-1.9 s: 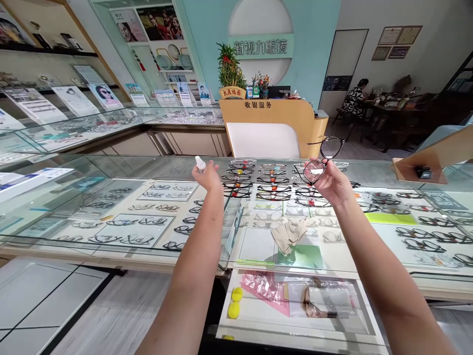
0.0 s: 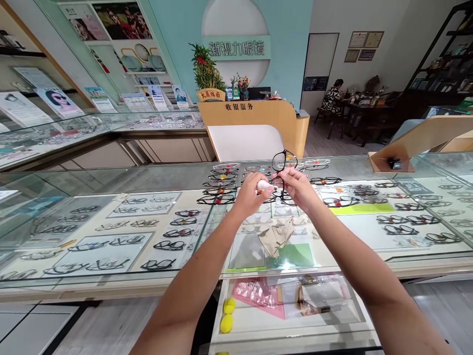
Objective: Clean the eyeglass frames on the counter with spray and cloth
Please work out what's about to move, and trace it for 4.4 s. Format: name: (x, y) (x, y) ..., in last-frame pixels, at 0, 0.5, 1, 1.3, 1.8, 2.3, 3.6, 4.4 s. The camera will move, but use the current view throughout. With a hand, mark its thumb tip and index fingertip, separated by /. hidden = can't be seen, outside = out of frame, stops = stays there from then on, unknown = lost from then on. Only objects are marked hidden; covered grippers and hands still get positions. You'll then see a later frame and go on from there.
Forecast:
black-framed eyeglasses: (279, 174) (286, 169) (288, 168) (292, 164) (295, 162) (293, 163) (281, 170) (277, 173)
small spray bottle: (262, 186) (211, 188) (178, 188) (182, 189) stops
beige cleaning cloth: (276, 238) (276, 238) (276, 238) (276, 238) (278, 239) (268, 199) (275, 195) (275, 197)
right hand: (280, 172)/(281, 177) (289, 167)/(287, 170) (291, 165)/(289, 168) (295, 161)/(293, 164) (298, 159)/(296, 162) (295, 159)/(295, 164) (281, 172)/(283, 178) (281, 174)/(282, 180)

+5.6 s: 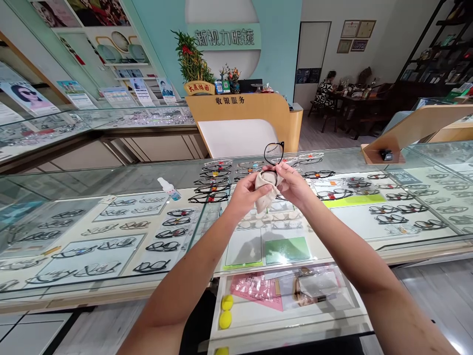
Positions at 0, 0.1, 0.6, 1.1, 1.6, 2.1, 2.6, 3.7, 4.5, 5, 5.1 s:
left hand: (275, 187)/(270, 180) (276, 189)/(270, 179) (274, 182)/(266, 179) (269, 182)/(267, 188) (268, 180)/(266, 175) (270, 184)/(269, 190) (276, 189)/(272, 178) (273, 186)/(273, 181) (262, 176)/(263, 182) (276, 189)/(272, 179) (276, 187)/(269, 179)
right hand: (275, 165)/(276, 171) (276, 165)/(276, 171) (270, 172)/(272, 176) (275, 168)/(275, 173) (269, 176)/(270, 175) (275, 169)/(277, 174) (276, 167)/(277, 170) (274, 167)/(274, 170) (269, 177)/(269, 176) (273, 169)/(276, 175) (271, 172)/(273, 175)

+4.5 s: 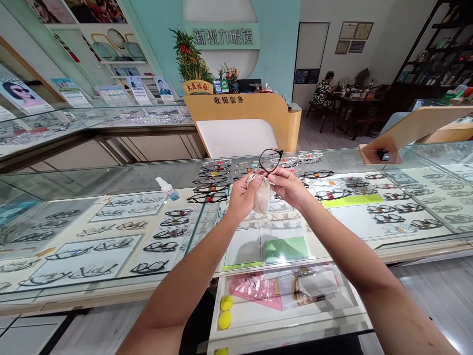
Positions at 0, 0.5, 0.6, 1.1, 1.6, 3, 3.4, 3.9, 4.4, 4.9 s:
black-framed eyeglasses: (267, 172) (268, 167) (266, 168) (268, 167) (268, 176) (266, 183) (264, 188) (266, 185) (263, 189) (263, 189)
beige cleaning cloth: (261, 192) (266, 191) (264, 193) (261, 191) (249, 184) (252, 187) stops
left hand: (262, 176)/(263, 182) (276, 188)/(272, 179) (276, 186)/(269, 178) (257, 174)/(254, 189) (237, 162)/(248, 171) (258, 176)/(255, 176) (263, 176)/(255, 181) (262, 182)/(258, 179) (248, 170)/(250, 183) (263, 177)/(254, 180)
right hand: (269, 177)/(269, 176) (274, 169)/(276, 175) (271, 171)/(273, 175) (272, 170)/(273, 173) (270, 177)/(272, 180) (265, 184)/(268, 185) (262, 188)/(260, 190) (268, 184)/(267, 186) (261, 190)/(260, 191) (261, 189)/(259, 190)

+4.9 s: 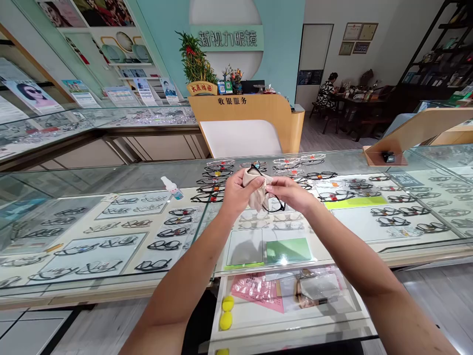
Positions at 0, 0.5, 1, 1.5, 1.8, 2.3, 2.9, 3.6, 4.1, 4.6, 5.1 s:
black-framed eyeglasses: (266, 189) (272, 175) (281, 155) (295, 123) (292, 132) (260, 95) (265, 90) (266, 88) (265, 88) (261, 94) (259, 98)
beige cleaning cloth: (256, 190) (250, 183) (242, 175) (245, 133) (245, 137) (210, 117) (209, 118) (201, 116) (202, 118) stops
left hand: (266, 178)/(257, 181) (234, 162)/(241, 173) (237, 139)/(238, 155) (287, 151)/(262, 85) (285, 152)/(269, 101) (253, 121)/(217, 78) (256, 117)/(223, 80) (256, 118)/(218, 81) (255, 115)/(222, 83) (250, 111)/(221, 90) (253, 113)/(218, 86)
right hand: (265, 189)/(263, 191) (275, 174)/(278, 178) (283, 155)/(286, 163) (298, 109)/(303, 132) (292, 119)/(297, 140) (289, 123)/(305, 81) (297, 112)/(305, 82) (295, 112)/(304, 79) (294, 113)/(303, 89) (289, 118)/(294, 104) (284, 125)/(290, 109)

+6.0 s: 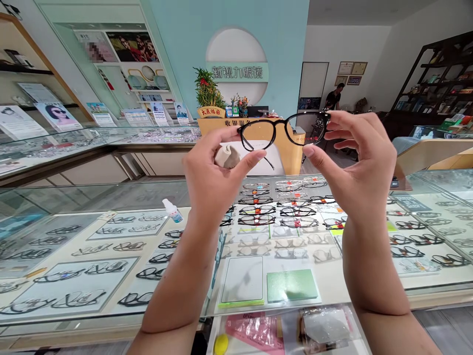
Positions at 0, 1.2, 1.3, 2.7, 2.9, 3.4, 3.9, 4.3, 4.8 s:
black-framed eyeglasses: (282, 129) (273, 131) (272, 131) (267, 127) (267, 126) (275, 133) stops
right hand: (306, 147)/(320, 114) (298, 153)/(308, 121) (298, 153)/(307, 122) (295, 151)/(312, 106) (298, 148)/(312, 113) (333, 128)/(314, 120) (332, 128)/(315, 129) (323, 130)/(311, 140) (330, 136)/(317, 125)

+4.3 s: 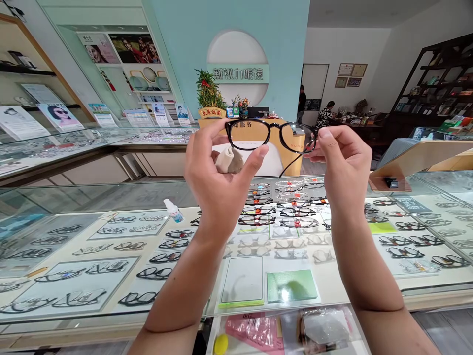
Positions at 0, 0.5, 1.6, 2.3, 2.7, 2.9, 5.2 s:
black-framed eyeglasses: (273, 136) (274, 135) (280, 138) (273, 136) (270, 138) (269, 138) (315, 185)
left hand: (264, 150)/(232, 122) (265, 154)/(225, 112) (271, 155)/(234, 123) (260, 141)/(235, 130) (266, 143)/(229, 128) (265, 145)/(229, 126) unknown
right hand: (322, 131)/(310, 141) (328, 138)/(316, 126) (333, 128)/(321, 133) (322, 132)/(311, 143) (311, 135)/(302, 143) (310, 134)/(303, 141) (324, 191)/(321, 191)

